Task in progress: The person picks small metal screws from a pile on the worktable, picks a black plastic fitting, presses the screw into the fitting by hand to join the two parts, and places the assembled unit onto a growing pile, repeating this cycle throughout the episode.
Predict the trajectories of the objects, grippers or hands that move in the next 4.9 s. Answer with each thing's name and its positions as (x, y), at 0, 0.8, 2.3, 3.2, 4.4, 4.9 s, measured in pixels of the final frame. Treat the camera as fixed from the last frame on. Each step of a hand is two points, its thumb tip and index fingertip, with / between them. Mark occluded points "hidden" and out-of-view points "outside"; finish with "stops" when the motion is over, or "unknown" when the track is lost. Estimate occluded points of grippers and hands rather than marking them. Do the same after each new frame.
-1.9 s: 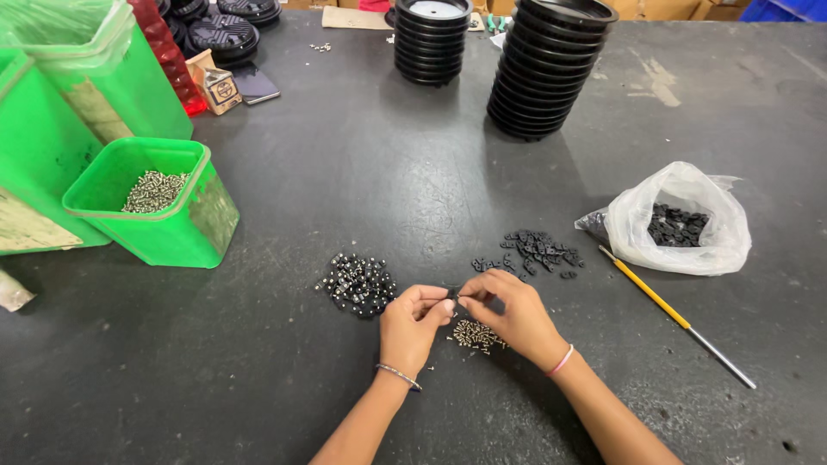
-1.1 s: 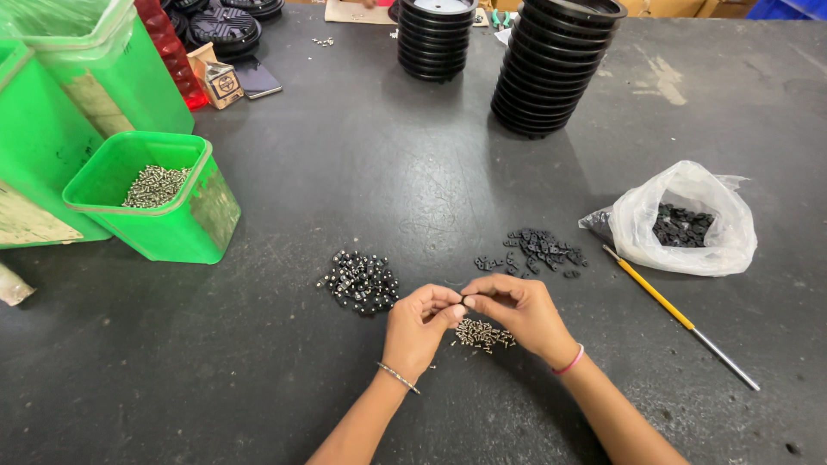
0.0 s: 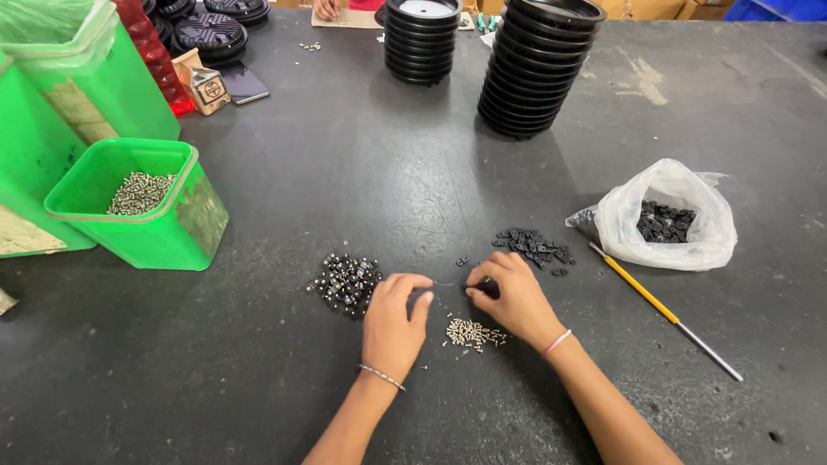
small black plastic fitting: hidden (437, 292) (452, 294) (410, 271) (450, 290) (450, 293)
left hand: (427, 297)/(425, 284) (430, 295)/(427, 290) (449, 304)/(447, 294) (407, 280)/(410, 271) (446, 300)/(443, 296) (448, 303)/(444, 300)
right hand: (471, 293)/(474, 282) (453, 318)/(448, 309) (460, 296)/(454, 288) (447, 329)/(447, 319) (462, 296)/(462, 291) (461, 301)/(461, 292)

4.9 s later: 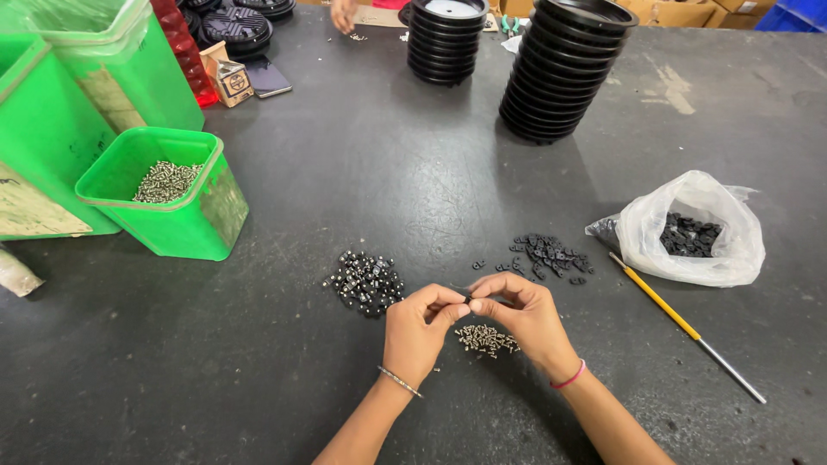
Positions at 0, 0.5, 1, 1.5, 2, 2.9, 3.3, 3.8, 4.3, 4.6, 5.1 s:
small black plastic fitting: hidden hidden hidden hidden hidden hidden (475, 297) (461, 288) (461, 288) (462, 288) (470, 293)
pile of small metal screws: (485, 340) (485, 340) (485, 340) (497, 323) (517, 315) (499, 317) stops
left hand: (465, 307)/(460, 303) (464, 310)/(460, 304) (431, 312)/(416, 281) (488, 338)/(483, 315) (485, 320)/(492, 304) (470, 303)/(466, 288) (469, 300)/(463, 294) (456, 292)/(454, 290) (456, 294)/(455, 291) (456, 293)/(456, 290) (464, 298)/(464, 296)
right hand: (478, 305)/(477, 296) (475, 306)/(474, 303) (525, 360)/(520, 312) (500, 336)/(496, 311) (520, 304)/(514, 295) (513, 283)/(512, 278) (487, 305)/(484, 297) (483, 319)/(483, 312) (481, 318)/(481, 308) (494, 297)/(489, 281) (487, 299)/(484, 293)

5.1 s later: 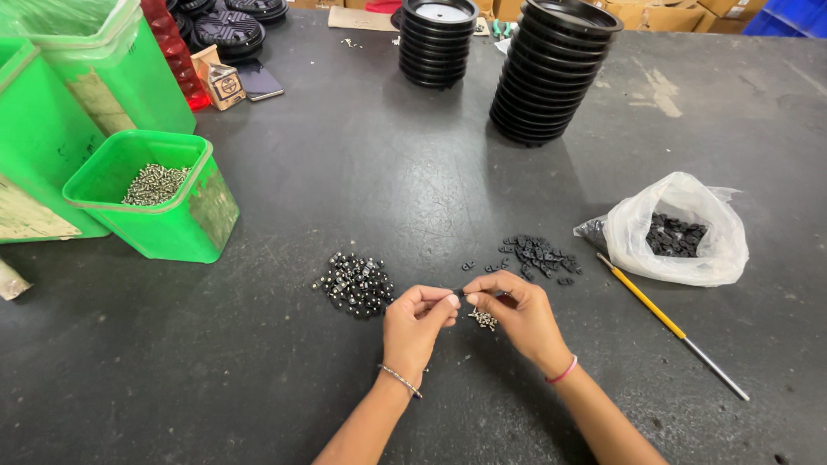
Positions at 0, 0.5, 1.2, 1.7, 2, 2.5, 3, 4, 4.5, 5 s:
small black plastic fitting: (459, 293) (465, 297) (439, 282) (449, 285) (456, 290) (460, 293) (464, 296) hidden hidden hidden
pile of small metal screws: (485, 318) (485, 318) (485, 318) (485, 318) (485, 318) (485, 318) (485, 318) (485, 318) (485, 318) (502, 306)
left hand: (452, 299)/(452, 297) (458, 304)/(457, 299) (441, 287)/(440, 284) (450, 293)/(451, 286) (455, 298)/(455, 289) (458, 302)/(454, 296) (460, 305)/(457, 300) (376, 280)/(373, 273) (421, 298)/(419, 289) (480, 341)/(479, 299)
right hand: (475, 299)/(472, 293) (475, 301)/(471, 289) (483, 294)/(483, 283) (473, 306)/(472, 296) (473, 299)/(475, 293) (468, 297)/(473, 290) (470, 299)/(476, 291) (524, 270)/(518, 257) (480, 303)/(477, 295) (533, 278)/(528, 269)

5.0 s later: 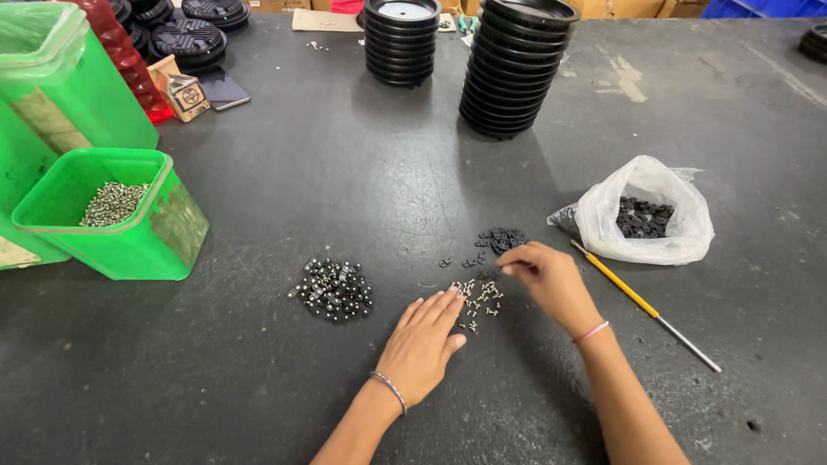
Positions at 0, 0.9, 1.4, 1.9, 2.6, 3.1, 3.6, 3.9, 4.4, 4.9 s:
small black plastic fitting: hidden hidden hidden (437, 293) (422, 291) (428, 293) (436, 295) (441, 296) (425, 286) (421, 284)
left hand: (460, 336)/(456, 295) (445, 307)/(440, 286) (440, 304)/(439, 289) (429, 293)/(435, 290) (424, 301)/(423, 284) (426, 298)/(424, 288) (433, 303)/(430, 295) (436, 303)/(436, 296) (419, 290)/(419, 285) (420, 294)/(422, 280)
right hand: (508, 270)/(503, 261) (486, 279)/(485, 272) (479, 271)/(481, 266) (450, 300)/(447, 290) (452, 324)/(444, 318) (448, 304)/(448, 294) (445, 301)/(448, 294) (449, 301)/(446, 292) (452, 307)/(444, 295) (451, 310)/(449, 303)

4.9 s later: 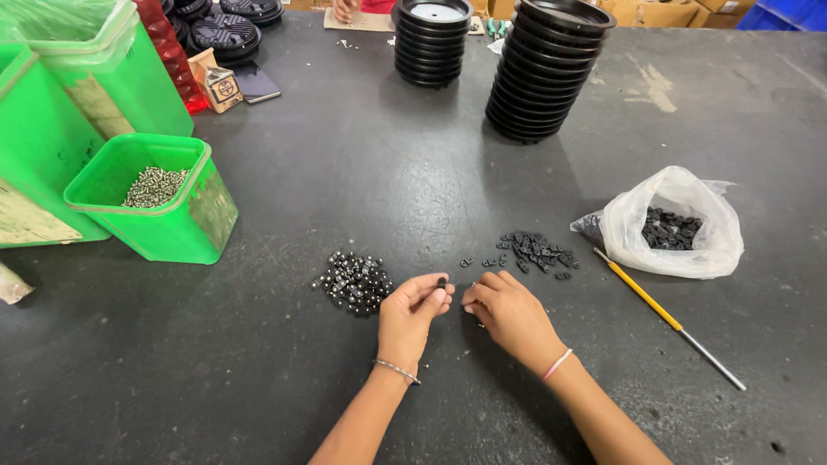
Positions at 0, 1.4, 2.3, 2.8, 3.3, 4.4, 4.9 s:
small black plastic fitting: (442, 282) (464, 294) hidden hidden hidden hidden hidden
left hand: (441, 292)/(444, 278) (460, 305)/(459, 299) (375, 270)/(372, 264) (371, 285)/(364, 271) (411, 282)/(408, 268) (448, 296)/(447, 289) (456, 305)/(453, 294)
right hand: (471, 309)/(469, 302) (474, 298)/(466, 288) (530, 254)/(525, 242) (515, 275)/(510, 266) (509, 276)/(511, 269) (489, 329)/(484, 323) (479, 306)/(479, 295)

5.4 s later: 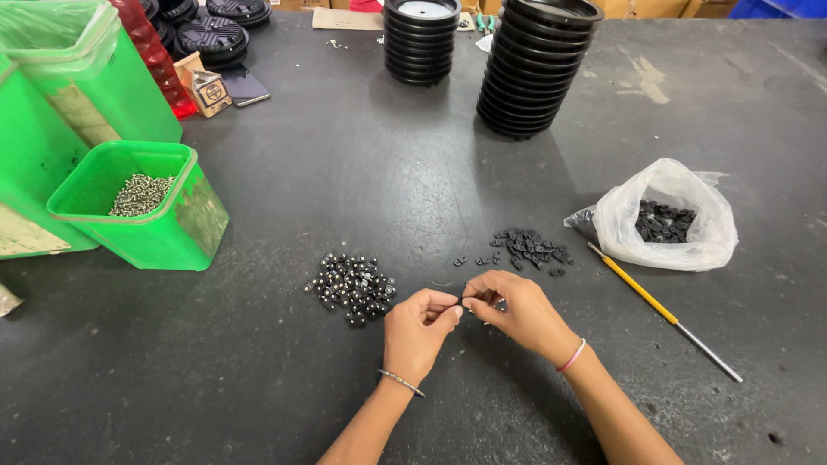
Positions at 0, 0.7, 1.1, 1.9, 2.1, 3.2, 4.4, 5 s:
small black plastic fitting: (460, 301) (453, 288) (437, 282) (445, 285) (445, 286) (453, 294) hidden hidden
left hand: (458, 310)/(454, 303) (449, 295)/(448, 289) (435, 290)/(436, 279) (443, 295)/(443, 286) (444, 294)/(442, 286) (451, 302)/(449, 294) (404, 280)/(398, 271) (446, 295)/(441, 289)
right hand: (470, 305)/(471, 295) (487, 280)/(480, 269) (470, 293)/(464, 283) (477, 293)/(469, 284) (477, 299)/(469, 288) (462, 296)/(463, 279) (504, 266)/(502, 258) (480, 285)/(467, 274)

